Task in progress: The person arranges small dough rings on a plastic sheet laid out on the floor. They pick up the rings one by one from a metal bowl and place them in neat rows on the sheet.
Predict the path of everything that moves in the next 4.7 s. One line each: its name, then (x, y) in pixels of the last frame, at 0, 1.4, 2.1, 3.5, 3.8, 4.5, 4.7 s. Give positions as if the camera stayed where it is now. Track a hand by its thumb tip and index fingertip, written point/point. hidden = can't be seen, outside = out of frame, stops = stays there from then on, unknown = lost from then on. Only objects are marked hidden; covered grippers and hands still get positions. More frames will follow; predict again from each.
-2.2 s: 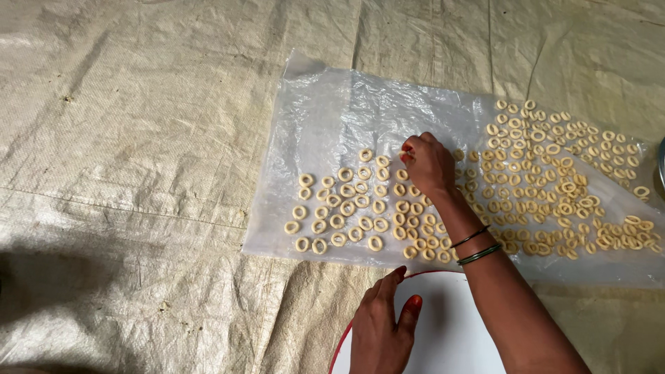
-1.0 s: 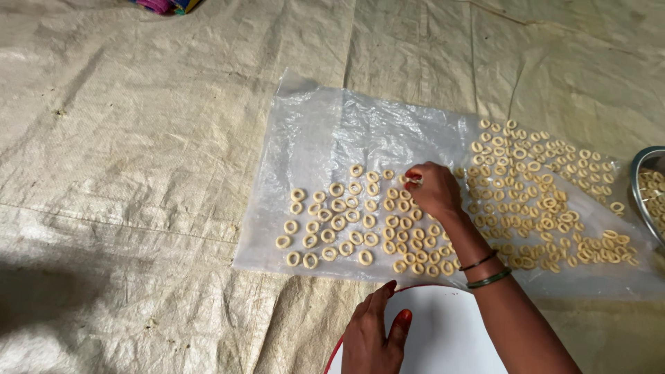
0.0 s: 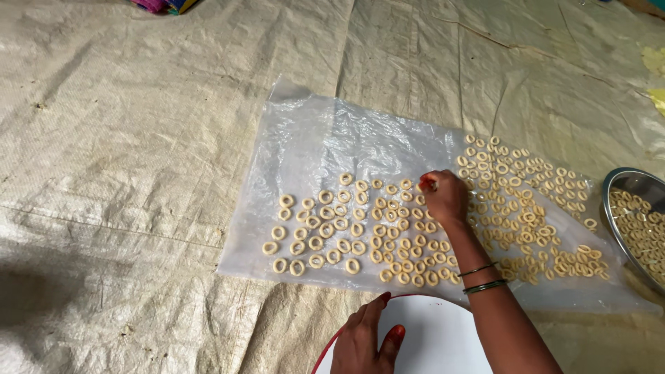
left hand: (396, 333)/(383, 296) (398, 338)/(384, 297) (398, 340)/(385, 297) (447, 364)/(427, 318) outside/(428, 325) outside/(434, 324) outside/(433, 325)
right hand: (421, 185)/(423, 179) (437, 184)/(443, 177) (450, 184)/(453, 179) (466, 188)/(465, 178) (464, 187)/(471, 180) (465, 191)/(471, 192) (465, 195)/(467, 195)

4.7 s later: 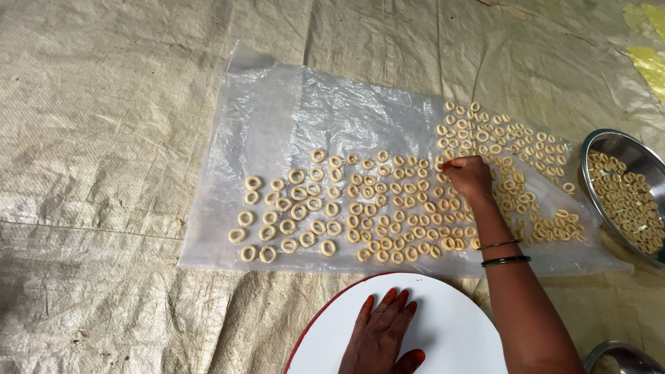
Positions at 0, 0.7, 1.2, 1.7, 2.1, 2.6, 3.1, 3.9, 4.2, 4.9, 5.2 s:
right hand: (443, 169)/(445, 169) (445, 180)/(449, 177) (445, 178)/(443, 178) (449, 173)/(442, 165) (458, 179)/(458, 172) (435, 197)/(446, 191) (431, 197)/(441, 191) (449, 192)/(460, 183) (451, 190)/(462, 188) (455, 201)/(461, 194) (456, 200)/(463, 196)

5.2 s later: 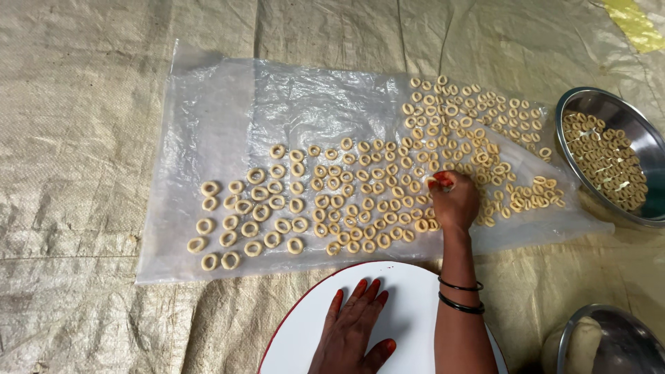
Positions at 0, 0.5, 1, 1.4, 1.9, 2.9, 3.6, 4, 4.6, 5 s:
right hand: (430, 183)/(438, 178) (423, 188)/(428, 179) (418, 188)/(428, 181) (451, 183)/(452, 178) (439, 197)/(442, 187) (431, 201)/(435, 191) (420, 205)/(427, 201) (420, 205)/(426, 200) (435, 203)/(434, 195) (441, 213)/(444, 206)

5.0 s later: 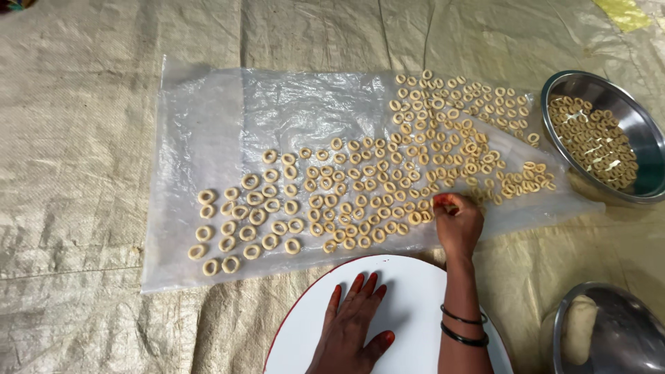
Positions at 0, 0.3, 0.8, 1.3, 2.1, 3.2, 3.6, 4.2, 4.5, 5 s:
right hand: (437, 204)/(438, 197) (420, 219)/(418, 207) (421, 217)/(424, 209) (424, 212)/(423, 201) (424, 211)/(423, 199) (407, 221)/(414, 216) (414, 219)/(419, 212) (407, 232)/(415, 222) (399, 232)/(408, 225) (448, 208)/(451, 199)

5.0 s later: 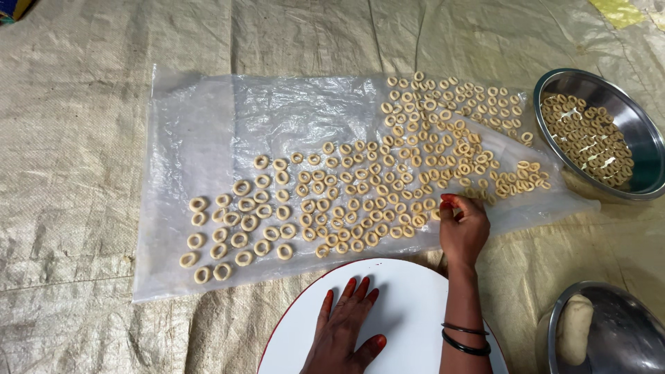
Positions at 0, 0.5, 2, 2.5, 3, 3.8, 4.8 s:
left hand: (384, 337)/(371, 293) (384, 338)/(372, 294) (380, 341)/(371, 292) (382, 338)/(369, 293) (382, 338)/(369, 295) (379, 340)/(369, 292) (416, 331)/(381, 290)
right hand: (443, 206)/(445, 197) (418, 212)/(425, 203) (424, 232)/(426, 219) (439, 222)/(437, 220) (455, 215)/(458, 208) (441, 227)/(446, 219) (433, 216)/(438, 209)

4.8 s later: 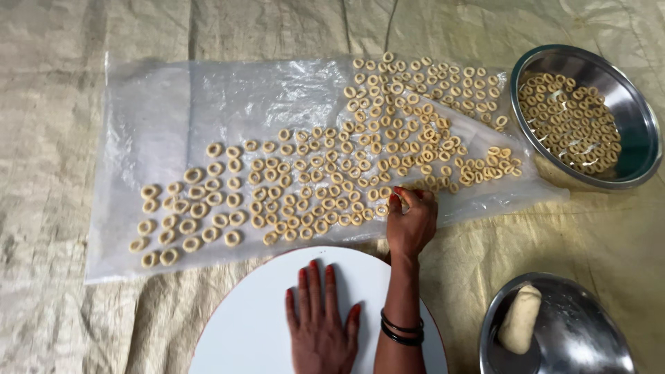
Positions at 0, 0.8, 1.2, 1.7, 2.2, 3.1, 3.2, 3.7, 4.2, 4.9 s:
left hand: (357, 305)/(325, 266) (371, 311)/(341, 273) stops
right hand: (392, 199)/(398, 192) (395, 202)/(398, 191) (394, 197)/(399, 191) (393, 180)/(399, 179) (396, 181)/(405, 177) (382, 184)/(383, 180) (383, 183)/(383, 176) (381, 181)/(385, 174) (398, 184)/(392, 180) (397, 206)/(403, 199)

